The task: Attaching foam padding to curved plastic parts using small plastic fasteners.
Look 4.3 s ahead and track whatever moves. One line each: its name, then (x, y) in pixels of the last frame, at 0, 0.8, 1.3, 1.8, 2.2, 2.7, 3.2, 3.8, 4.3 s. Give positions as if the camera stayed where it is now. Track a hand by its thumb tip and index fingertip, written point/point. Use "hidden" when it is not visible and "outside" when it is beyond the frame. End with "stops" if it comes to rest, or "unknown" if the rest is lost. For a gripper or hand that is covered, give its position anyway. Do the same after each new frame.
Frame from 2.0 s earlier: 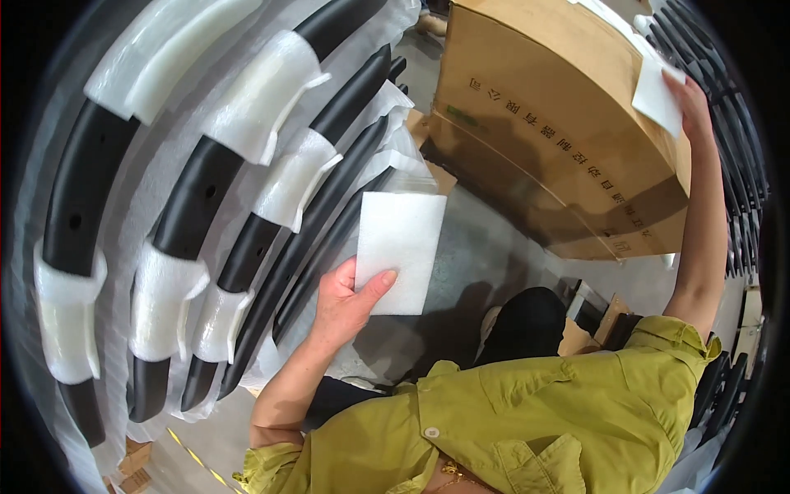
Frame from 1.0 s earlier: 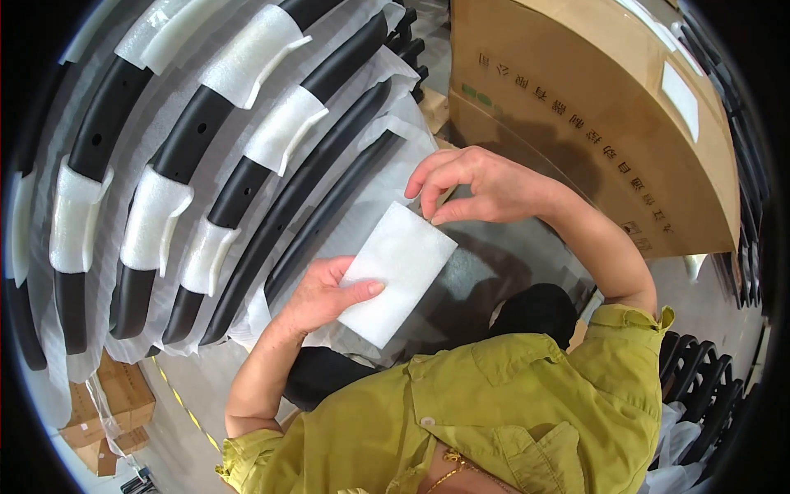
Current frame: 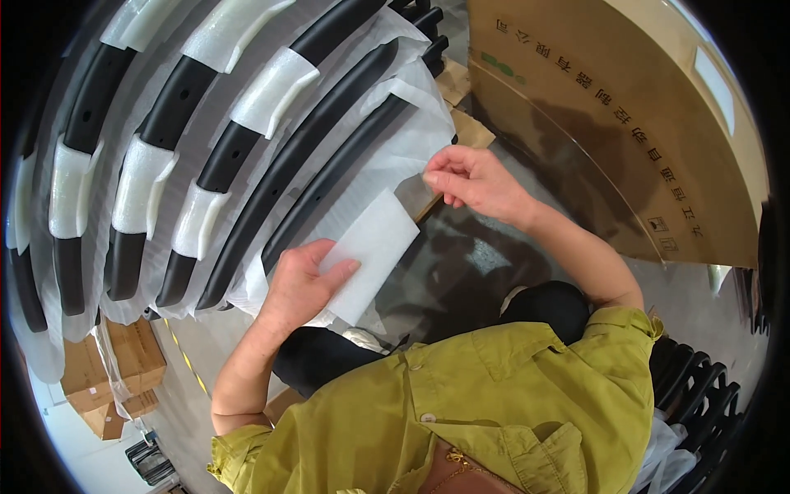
white foam sheet with clear tape: (368, 256) (372, 280) (377, 280) (423, 305) (403, 273) (386, 313) (389, 312) (307, 237) (275, 241)
left hand: (353, 266)/(343, 260) (343, 286)/(350, 273) (342, 284)/(351, 272) (369, 317)/(396, 299) (383, 283)/(380, 269) (352, 325)/(366, 305) (367, 318)/(368, 310) (237, 239)/(229, 228) (236, 229)/(230, 224)
right hand: (432, 179)/(432, 182) (461, 234)/(446, 219) (451, 250)/(444, 245) (520, 264)/(500, 250) (479, 212)/(456, 194) (533, 266)/(514, 264) (624, 200)/(595, 211) (335, 234)/(332, 233) (292, 233)/(291, 239)

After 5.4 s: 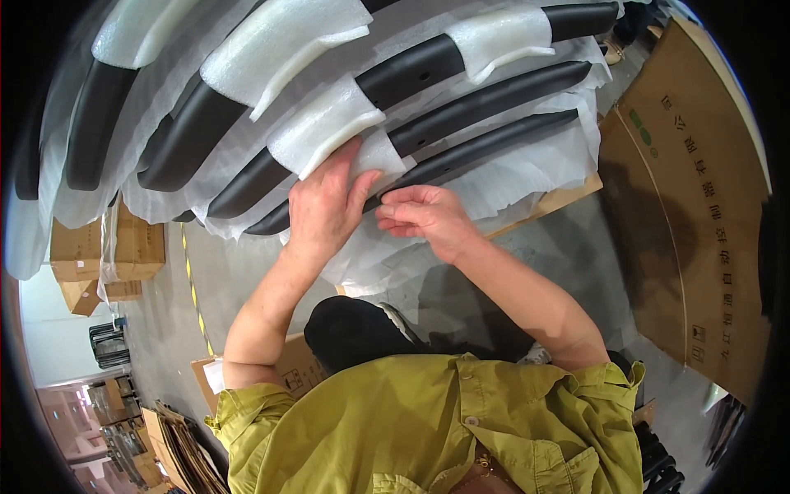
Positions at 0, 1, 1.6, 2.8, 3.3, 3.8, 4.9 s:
white foam sheet with clear tape: (375, 163) (381, 165) (366, 148) (364, 171) (372, 170) stops
white foam sheet: hidden hidden hidden hidden (587, 223) (515, 289) (480, 123)
left hand: (375, 175)/(354, 144) (380, 171)/(361, 141) (373, 171)/(359, 132) (332, 184)/(336, 154) (547, 265)/(546, 235) (490, 293)/(497, 277) (471, 82)/(452, 65)
right hand: (390, 204)/(386, 203) (400, 226)/(400, 232) (348, 158)/(353, 179) unknown

